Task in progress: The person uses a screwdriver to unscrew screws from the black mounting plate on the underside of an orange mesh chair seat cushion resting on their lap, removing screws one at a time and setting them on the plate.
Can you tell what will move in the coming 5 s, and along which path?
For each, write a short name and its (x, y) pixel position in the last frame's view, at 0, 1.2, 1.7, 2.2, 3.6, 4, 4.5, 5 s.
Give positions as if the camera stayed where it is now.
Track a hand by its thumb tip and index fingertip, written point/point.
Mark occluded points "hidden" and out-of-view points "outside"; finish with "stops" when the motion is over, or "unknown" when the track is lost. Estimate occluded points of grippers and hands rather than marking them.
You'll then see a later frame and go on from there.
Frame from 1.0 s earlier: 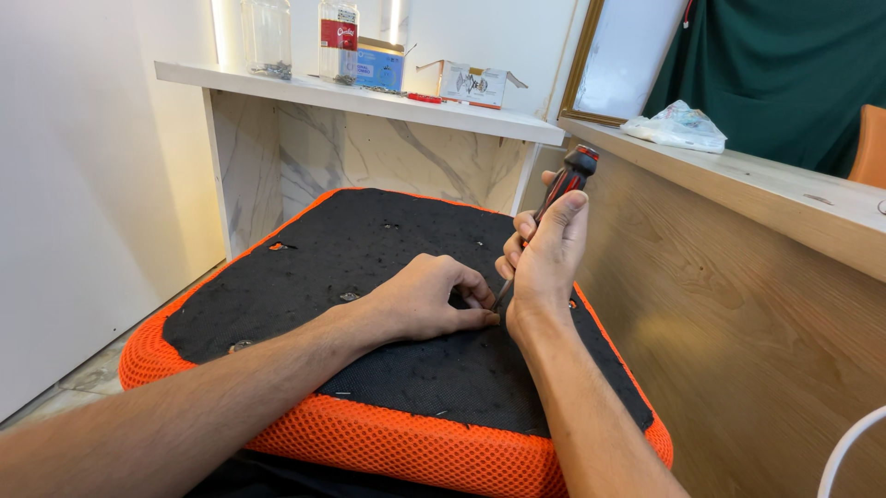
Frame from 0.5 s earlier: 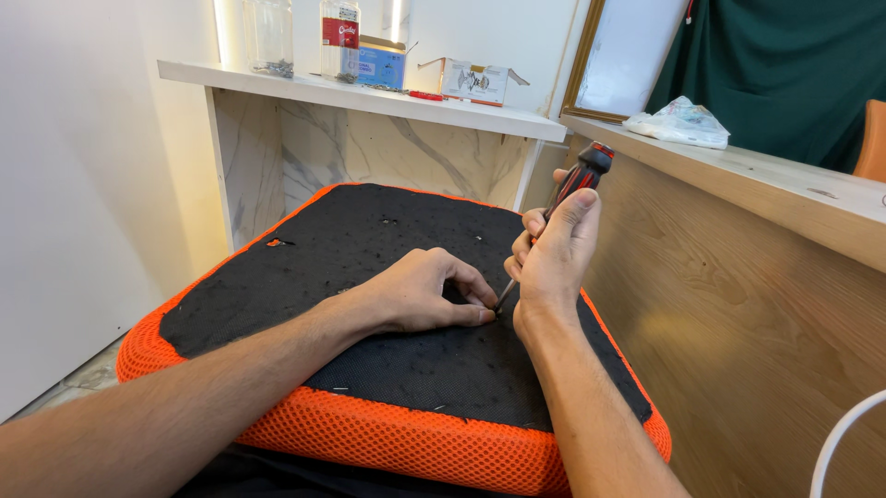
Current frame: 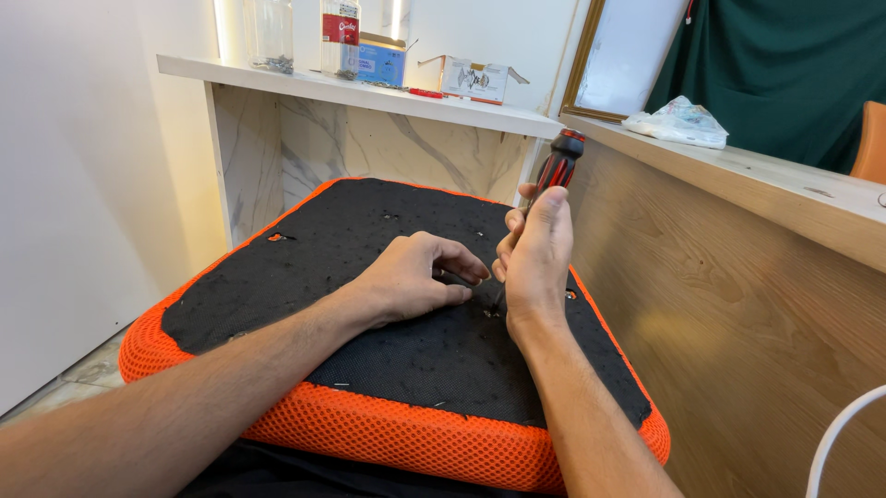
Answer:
red and black screwdriver: (536, 210) (519, 215) (521, 221) (526, 221) (516, 222) (515, 223) (513, 216) (531, 223)
left hand: (463, 297)/(480, 275) (460, 288)/(449, 270) (457, 294)/(449, 277) (468, 300)/(457, 275) (466, 300)/(455, 276) (465, 299)/(454, 278) (477, 320)/(477, 295) (475, 317)/(475, 300)
right hand: (556, 189)/(520, 193) (555, 189)/(504, 191) (548, 195)/(507, 199) (534, 194)/(514, 208) (533, 190)/(505, 201) (538, 191)/(507, 197) (522, 188)/(510, 196) (532, 196)/(520, 206)

